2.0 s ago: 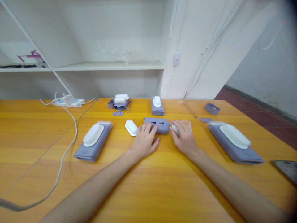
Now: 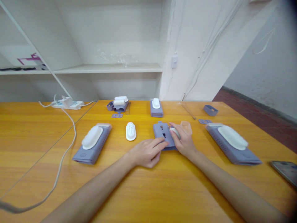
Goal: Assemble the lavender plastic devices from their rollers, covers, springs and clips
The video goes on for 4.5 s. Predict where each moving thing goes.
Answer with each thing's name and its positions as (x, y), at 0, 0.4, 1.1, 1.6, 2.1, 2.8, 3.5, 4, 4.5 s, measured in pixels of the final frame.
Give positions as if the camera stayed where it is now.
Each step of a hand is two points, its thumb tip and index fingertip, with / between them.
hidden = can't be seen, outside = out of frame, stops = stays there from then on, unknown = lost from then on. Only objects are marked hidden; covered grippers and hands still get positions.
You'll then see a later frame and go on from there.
lavender plastic device body: (164, 136) (165, 134) (154, 134) stops
small white roller head: (175, 133) (180, 129) (176, 134) (171, 130) (170, 131) (169, 131) (168, 132) stops
left hand: (160, 153)/(169, 145) (161, 148)/(167, 137) (163, 143)/(156, 133) (162, 142)/(153, 128) (162, 143)/(154, 127) (162, 143)/(155, 126) (158, 140)/(154, 125) (158, 140)/(155, 127) (159, 140)/(155, 128)
right hand: (172, 133)/(169, 124) (176, 129)/(177, 120) (176, 128)/(173, 125) (171, 128)/(174, 121) (169, 130)/(168, 122) (168, 130)/(167, 123) (162, 143)/(166, 123) stops

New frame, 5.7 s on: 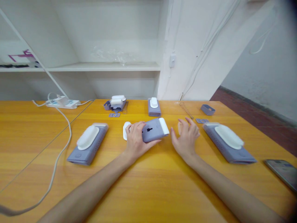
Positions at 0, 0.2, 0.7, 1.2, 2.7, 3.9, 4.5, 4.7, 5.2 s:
lavender plastic device body: (149, 131) (149, 131) (148, 129) (147, 128) (151, 132) (151, 134) stops
small white roller head: (164, 126) (163, 125) (162, 123) (160, 122) (165, 129) (165, 132) (168, 135) stops
translucent plastic cap: (180, 127) (179, 125) (171, 127) (170, 126) (168, 128) (168, 131) (169, 134) stops
left hand: (157, 140)/(147, 125) (157, 139)/(146, 124) (156, 137)/(144, 123) (155, 136)/(143, 122) (157, 140)/(151, 124) (156, 143)/(152, 127) (160, 148)/(155, 130) (160, 147)/(155, 131) (160, 145)/(156, 132)
right hand: (174, 129)/(179, 121) (176, 129)/(183, 118) (174, 131)/(170, 123) (170, 132)/(169, 125) (168, 130)/(169, 120) (158, 142)/(166, 122) (162, 134)/(165, 124) (162, 134)/(162, 125) (162, 134)/(161, 126)

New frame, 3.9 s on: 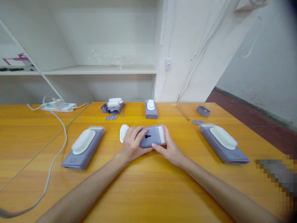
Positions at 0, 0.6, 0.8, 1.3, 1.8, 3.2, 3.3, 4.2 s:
left hand: (152, 145)/(148, 130) (156, 150)/(151, 132) (156, 150)/(152, 134) (156, 147)/(152, 135) (155, 146)/(153, 138) (154, 146)/(152, 143) stops
right hand: (154, 145)/(162, 125) (158, 137)/(161, 126) stops

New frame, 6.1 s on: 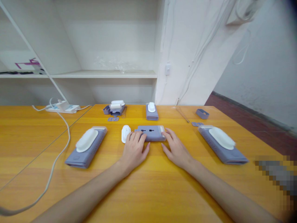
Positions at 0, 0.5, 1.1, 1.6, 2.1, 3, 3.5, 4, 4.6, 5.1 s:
white oval ribbed cover: (126, 133) (125, 132) (131, 131) (144, 132) (151, 130) (151, 128) (150, 128) (150, 128) (152, 129) (153, 129)
left hand: (148, 144)/(148, 137) (142, 139)/(144, 132) (135, 134)/(133, 127) (145, 138)/(146, 128) (153, 136)/(155, 127) (150, 132)/(150, 124) (149, 131)/(144, 123) (152, 133)/(146, 124) (148, 132)/(148, 126) (152, 135)/(151, 127)

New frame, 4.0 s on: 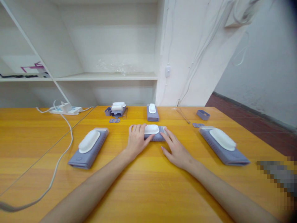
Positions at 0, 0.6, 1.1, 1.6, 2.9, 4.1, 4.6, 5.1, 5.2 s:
flat lavender clip: (198, 125) (198, 125) (198, 125) (198, 125) (198, 125) (198, 125) (197, 125) (188, 127) (188, 126)
left hand: (152, 134)/(147, 126) (149, 133)/(148, 127) (153, 136)/(152, 128) (153, 134)/(145, 129) (156, 140)/(147, 126) stops
right hand: (165, 147)/(161, 133) (165, 147)/(164, 130) (165, 147)/(163, 131) (165, 148)/(162, 132) (165, 146)/(163, 131) (179, 123)/(183, 114) (178, 123)/(183, 119) (174, 129)/(176, 125) (174, 127)/(176, 124)

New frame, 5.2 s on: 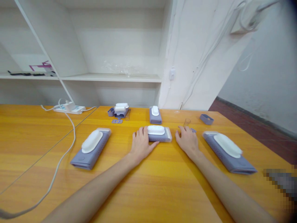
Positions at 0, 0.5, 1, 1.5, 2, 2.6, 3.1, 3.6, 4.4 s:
thin wire spring: (187, 123) (187, 125) (181, 125) (179, 125) (178, 125) (179, 121) (195, 116) (173, 120) (169, 122)
flat lavender clip: (194, 131) hidden hidden hidden hidden (180, 141) (183, 134) (169, 144) (164, 140)
left hand: (158, 141)/(149, 127) (158, 141)/(148, 128) (158, 141)/(148, 128) (157, 140)/(148, 127) (157, 140)/(148, 127) (155, 140)/(148, 126) (163, 147)/(166, 140) (162, 146)/(163, 149) (161, 144)/(158, 145)
right hand: (178, 131)/(179, 128) (181, 133)/(182, 131) (181, 133)/(181, 128) (182, 132)/(182, 127) (181, 131)/(182, 133) (181, 130)/(181, 133) (186, 124)/(184, 130) (167, 132)/(167, 137) (164, 133)/(163, 137)

